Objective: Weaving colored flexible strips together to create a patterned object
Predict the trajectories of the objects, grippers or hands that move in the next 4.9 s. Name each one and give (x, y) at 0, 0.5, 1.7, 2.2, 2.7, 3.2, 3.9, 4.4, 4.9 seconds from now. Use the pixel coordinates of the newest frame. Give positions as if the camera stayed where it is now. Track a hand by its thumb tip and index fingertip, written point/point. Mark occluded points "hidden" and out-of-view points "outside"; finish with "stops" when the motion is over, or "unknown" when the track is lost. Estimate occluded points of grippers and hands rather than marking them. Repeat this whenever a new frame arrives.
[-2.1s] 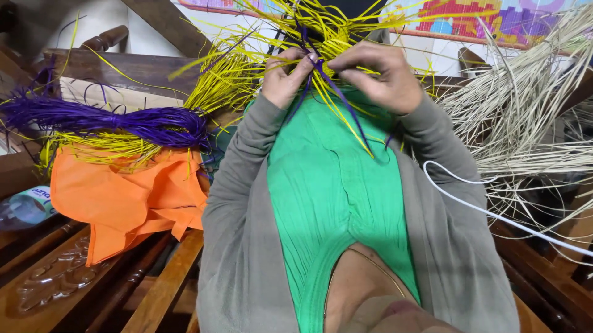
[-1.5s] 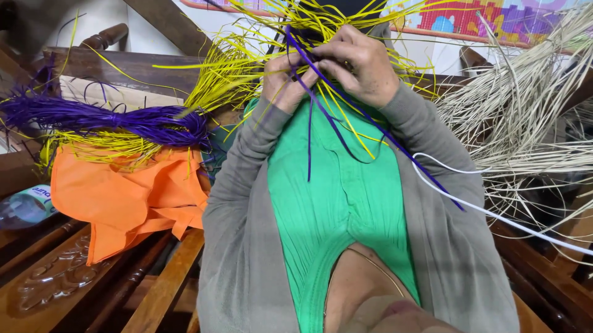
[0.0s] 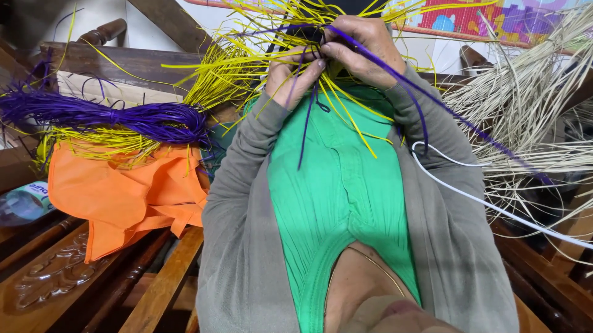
yellow and purple woven strip piece: (320, 46) (320, 46) (322, 51) (322, 50) (320, 49) (324, 48) (326, 49) (341, 37) (334, 38)
left hand: (320, 66)/(321, 56) (319, 62)/(313, 58) (316, 61)/(317, 57) (321, 66)/(318, 60) (314, 59)/(314, 57) (321, 66)/(319, 59) (324, 65)/(323, 59) (331, 59)/(326, 60) (324, 53)/(321, 47)
right hand: (329, 48)/(329, 44) (335, 69)/(328, 60) (334, 45)/(340, 41) (331, 58)/(326, 47) (328, 70)/(324, 62) (333, 58)/(327, 57) (339, 52)/(336, 45) (344, 76)/(343, 61) (455, 34)/(444, 56)

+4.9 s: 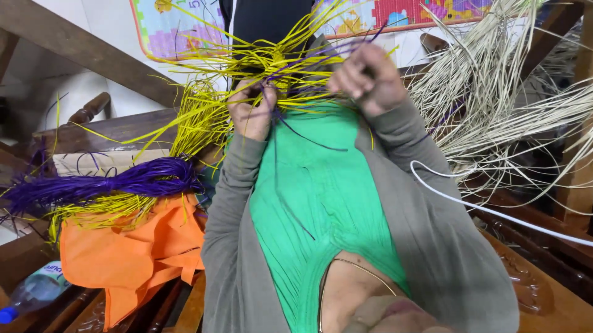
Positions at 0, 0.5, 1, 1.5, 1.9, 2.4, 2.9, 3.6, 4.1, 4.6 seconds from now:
yellow and purple woven strip piece: (273, 72) (268, 72) (273, 74) (267, 74) (263, 77) (262, 81) (260, 81) (263, 76) (268, 77) (270, 77)
left hand: (268, 88)/(264, 83) (266, 88)/(261, 88) (276, 87)/(270, 93) (253, 75)/(258, 88) (255, 86)/(258, 85) (258, 93)/(259, 91) (264, 95)/(260, 91) (262, 88)/(262, 88) stops
right hand: (367, 50)/(365, 70) (477, 13)/outside (274, 146)/(276, 121) (285, 116)/(291, 108) (288, 111)/(290, 105) (278, 90)/(274, 86) (264, 88)/(261, 82) (277, 101)/(270, 98) (277, 100)/(277, 95) (281, 95)/(281, 91)

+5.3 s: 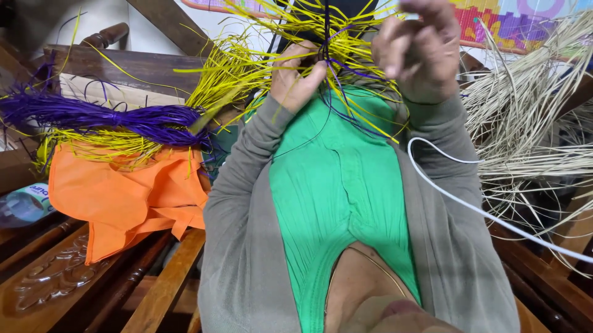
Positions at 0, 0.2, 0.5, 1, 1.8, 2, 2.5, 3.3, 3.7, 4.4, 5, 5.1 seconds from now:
left hand: (322, 64)/(319, 54) (321, 57)/(322, 58) (322, 52)/(323, 61) (320, 51)/(320, 60) (317, 67)/(316, 61) (315, 65)/(316, 60) (316, 65)/(316, 58) (318, 68)/(317, 63) (322, 73)/(320, 64) (322, 72)/(318, 67) (320, 71)/(319, 62) (320, 70)/(318, 60)
right hand: (403, 36)/(392, 11) (337, 75)/(336, 64) (333, 73)/(324, 66) (341, 77)/(334, 75) (334, 72)/(339, 70) (328, 71)/(336, 66) (332, 68)/(325, 60) (328, 65)/(322, 54) (328, 90)/(325, 68) (333, 65)/(328, 57) stops

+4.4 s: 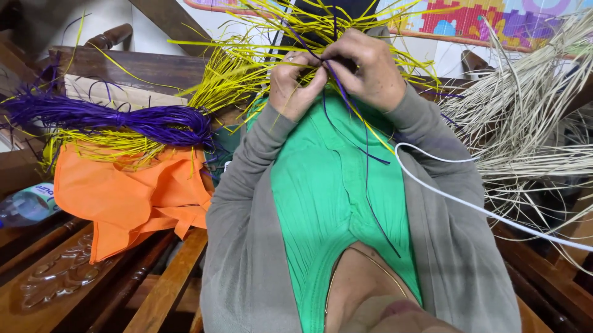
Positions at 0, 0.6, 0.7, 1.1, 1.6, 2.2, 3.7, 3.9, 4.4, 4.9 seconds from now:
yellow and purple woven strip piece: (326, 50) (326, 51) (326, 52) (330, 54) (332, 53) (331, 59) (324, 58) (323, 56) (328, 49) (362, 67)
left hand: (322, 72)/(318, 67) (321, 71)/(319, 62) (321, 70)/(319, 60) (318, 67)/(321, 60) (321, 68)/(324, 61) (322, 73)/(319, 65) (308, 59)/(312, 65) (310, 64)/(314, 67) (320, 65)/(322, 60) (339, 78)/(336, 78)
right hand: (333, 65)/(328, 57) (331, 63)/(323, 54) (333, 63)/(325, 54) (330, 81)/(326, 76) (332, 83)/(325, 80) (334, 34)/(331, 31) (328, 88)/(326, 70) (325, 85)/(316, 73) (327, 60)/(324, 57) (377, 29)/(378, 28)

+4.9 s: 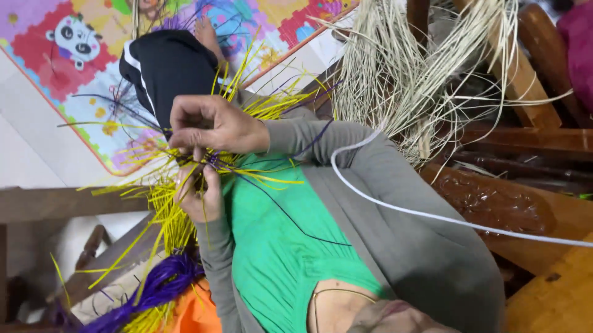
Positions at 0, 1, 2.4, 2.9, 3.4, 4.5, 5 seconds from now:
yellow and purple woven strip piece: (209, 157) (224, 133) (224, 132) (192, 132) (199, 140) (181, 153) (173, 152)
left hand: (211, 166)/(209, 167) (220, 154)/(218, 155) (221, 150)/(219, 149) (169, 156)/(183, 151) (75, 245)/(64, 240) (186, 168)/(181, 163) (181, 169)/(176, 164)
right hand: (178, 146)/(180, 143) (229, 161)/(226, 154) (230, 158)/(229, 151) (208, 156)/(205, 144) (209, 159)/(203, 144) (191, 162)/(181, 158) (188, 158)/(183, 154)

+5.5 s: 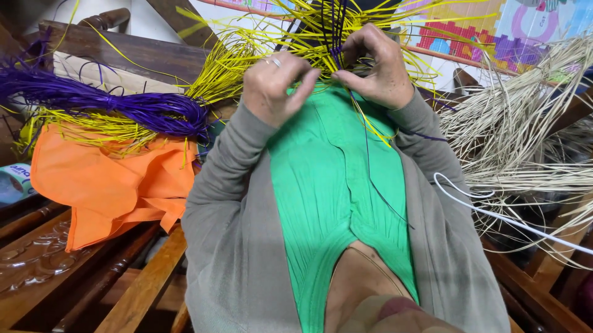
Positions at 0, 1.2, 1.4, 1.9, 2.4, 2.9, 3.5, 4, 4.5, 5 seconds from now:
yellow and purple woven strip piece: (335, 51) (335, 49) (334, 49) (333, 43) (332, 40) (328, 39) (327, 39) (326, 41) (334, 39) (331, 47)
left hand: (312, 69)/(305, 70) (322, 61)/(315, 62) (329, 64)/(327, 56) (329, 58)/(324, 54) (329, 56)/(323, 49) (327, 56)/(323, 45) (324, 57)/(321, 48) (327, 59)/(327, 45) (323, 49)/(324, 46) (319, 64)/(322, 57)
right hand: (338, 74)/(347, 51) (334, 84)/(343, 55) (334, 84)/(345, 56) (342, 57)/(342, 45) (360, 64)/(357, 57) (342, 64)/(336, 47) (334, 48)/(331, 37) (335, 58)/(336, 55) (304, 109)/(302, 107) (289, 117)/(287, 109)

